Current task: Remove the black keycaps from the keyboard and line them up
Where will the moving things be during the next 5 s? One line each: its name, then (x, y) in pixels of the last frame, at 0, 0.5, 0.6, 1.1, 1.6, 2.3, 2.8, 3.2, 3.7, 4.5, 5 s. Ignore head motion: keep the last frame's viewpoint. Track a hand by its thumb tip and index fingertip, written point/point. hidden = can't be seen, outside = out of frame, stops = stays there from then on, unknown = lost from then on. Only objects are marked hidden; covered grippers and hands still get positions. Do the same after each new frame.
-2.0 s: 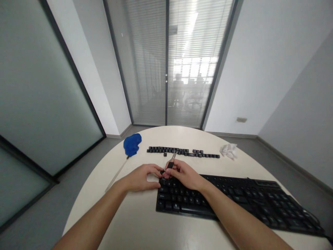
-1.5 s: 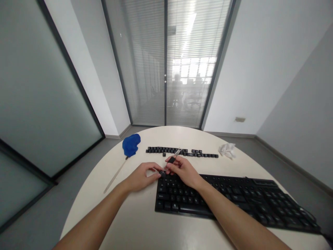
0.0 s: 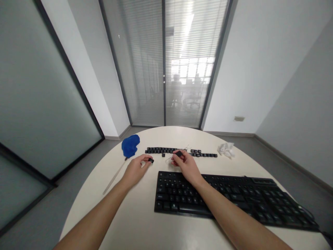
wire keycap puller with black handle: (179, 154) (180, 154) (180, 154) (179, 155) (180, 154) (179, 155) (173, 162) (169, 170) (171, 172) (176, 163) (178, 160)
wide black keycap: (151, 160) (146, 157) stops
small black keycap: hidden hidden hidden hidden hidden hidden hidden hidden (167, 183) (170, 177) (170, 172)
left hand: (151, 162)/(153, 158) (145, 158)/(144, 155) (145, 158)/(144, 155) (144, 157)/(143, 152) (147, 157)/(142, 152) (145, 156)/(144, 152) (148, 155)/(146, 150) (161, 170)/(164, 171) (164, 185)/(167, 179) (169, 180)/(170, 175) (169, 173)/(172, 170)
right hand: (173, 154)/(174, 153) (175, 152)/(175, 154) (174, 152)/(174, 154) (174, 153)/(174, 155) (174, 153)/(174, 155) (173, 154)/(173, 156) (167, 162)/(168, 165) (166, 176)/(165, 176) (168, 178)/(170, 183) (171, 166)/(171, 173) (173, 161)/(170, 160)

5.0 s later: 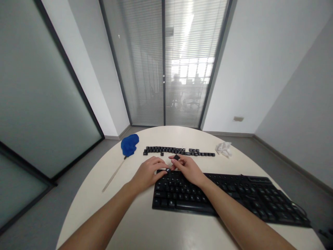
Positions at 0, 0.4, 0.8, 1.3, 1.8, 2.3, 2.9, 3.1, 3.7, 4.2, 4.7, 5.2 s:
wire keycap puller with black handle: (176, 158) (177, 158) (176, 158) (176, 159) (176, 159) (176, 159) (173, 166) (172, 170) (173, 169) (175, 168) (176, 165) (177, 162)
small black keycap: (168, 170) (164, 163) (150, 149) (149, 153) stops
small black keycap: hidden hidden hidden hidden hidden hidden hidden hidden hidden hidden (171, 178) (170, 171)
left hand: (167, 172)/(170, 168) (164, 164)/(166, 161) (149, 147)/(150, 145) (149, 154)/(151, 151) (149, 155)/(152, 151) (150, 155)/(151, 152) (162, 166)/(165, 164) (166, 172)/(168, 173) (166, 179)/(170, 177) (172, 186)/(175, 180) (173, 184)/(172, 180) (170, 176)/(171, 171)
right hand: (171, 160)/(168, 159) (172, 159)/(169, 158) (171, 160)/(169, 161) (171, 160)/(169, 162) (171, 161)/(169, 163) (171, 161)/(169, 163) (169, 170)/(172, 176) (168, 175)/(173, 179) (168, 173)/(174, 179) (169, 171)/(172, 177) (170, 167)/(171, 173) (171, 164)/(168, 166)

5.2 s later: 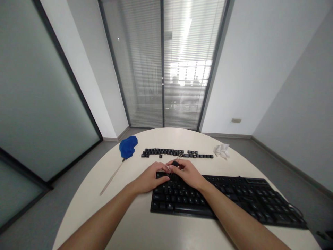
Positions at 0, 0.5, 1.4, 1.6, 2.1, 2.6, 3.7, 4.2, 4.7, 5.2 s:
small black keycap: (168, 174) (166, 167) (166, 165) (166, 166) (166, 166) (166, 168) (158, 158) (152, 161) (153, 156) (152, 158)
left hand: (168, 178)/(169, 173) (166, 170)/(166, 162) (166, 165)/(166, 164) (165, 165)/(165, 163) (165, 166)/(167, 165) (166, 170)/(170, 168) (158, 160)/(159, 157) (152, 163)/(154, 159) (151, 157)/(155, 153) (151, 160)/(154, 156)
right hand: (169, 166)/(166, 168) (171, 160)/(169, 164) stops

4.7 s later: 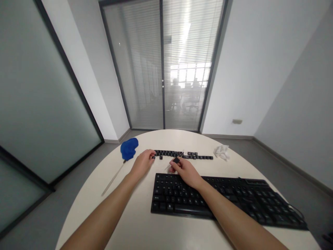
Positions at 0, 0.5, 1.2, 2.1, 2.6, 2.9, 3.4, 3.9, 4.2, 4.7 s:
wire keycap puller with black handle: (176, 160) (176, 161) (176, 161) (176, 162) (174, 172) (175, 178) (182, 173) (180, 176) (182, 171) (184, 169)
left hand: (152, 159)/(156, 154) (152, 162)/(155, 158) (151, 159)/(154, 154) (156, 160)/(158, 157) (166, 177)/(170, 177) (167, 178)/(170, 178) (173, 187)/(175, 182) (172, 178)/(174, 181) (173, 184)/(176, 181) (174, 183)/(176, 175)
right hand: (171, 162)/(171, 167) (171, 163)/(171, 167) (170, 163)/(171, 168) (170, 164)/(170, 169) (172, 179)/(175, 182) (174, 185)/(175, 186) (178, 178)/(177, 183) (175, 181)/(177, 186) (177, 174)/(176, 178) (178, 171)/(177, 175)

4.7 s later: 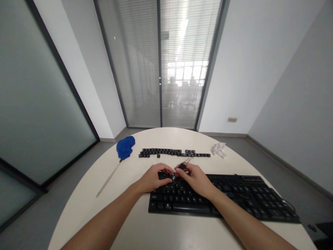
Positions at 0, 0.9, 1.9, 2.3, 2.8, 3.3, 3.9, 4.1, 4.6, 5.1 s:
wire keycap puller with black handle: (182, 167) (184, 163) (183, 165) (183, 165) (183, 165) (184, 166) (180, 177) (182, 173) (182, 172) (184, 170)
small black keycap: (174, 177) (172, 164) (152, 157) stops
left hand: (172, 181)/(173, 173) (170, 165)/(173, 162) (152, 157)/(154, 156) (151, 157)/(153, 156) (151, 157)/(152, 156) (153, 156)/(155, 154) (173, 177)/(175, 176) (174, 186)/(176, 179) (177, 190)/(176, 182) (178, 188)/(177, 183)
right hand: (176, 169)/(175, 173) (179, 165)/(176, 162) (178, 166)/(175, 165) (178, 167)/(175, 165) (178, 167)/(175, 166) (179, 167)/(177, 173) (176, 181)/(177, 185) (177, 178)/(180, 184) (177, 176)/(179, 183) (178, 172)/(178, 179)

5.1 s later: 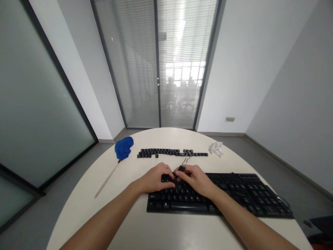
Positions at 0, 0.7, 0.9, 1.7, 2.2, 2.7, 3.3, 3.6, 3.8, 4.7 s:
small black keycap: (174, 181) (175, 179) (175, 177) (174, 175) (154, 152) (153, 156) stops
left hand: (176, 187)/(174, 182) (172, 182)/(175, 179) (172, 180)/(175, 176) (173, 177)/(178, 175) (155, 153)/(156, 150) (152, 157)/(154, 155) (152, 157)/(154, 154) (152, 157)/(154, 155) (152, 157)/(154, 154) (156, 157)/(157, 155)
right hand: (176, 171)/(176, 178) (176, 171)/(174, 173) (177, 169)/(174, 170) (178, 166)/(177, 165) (178, 166)/(176, 167) stops

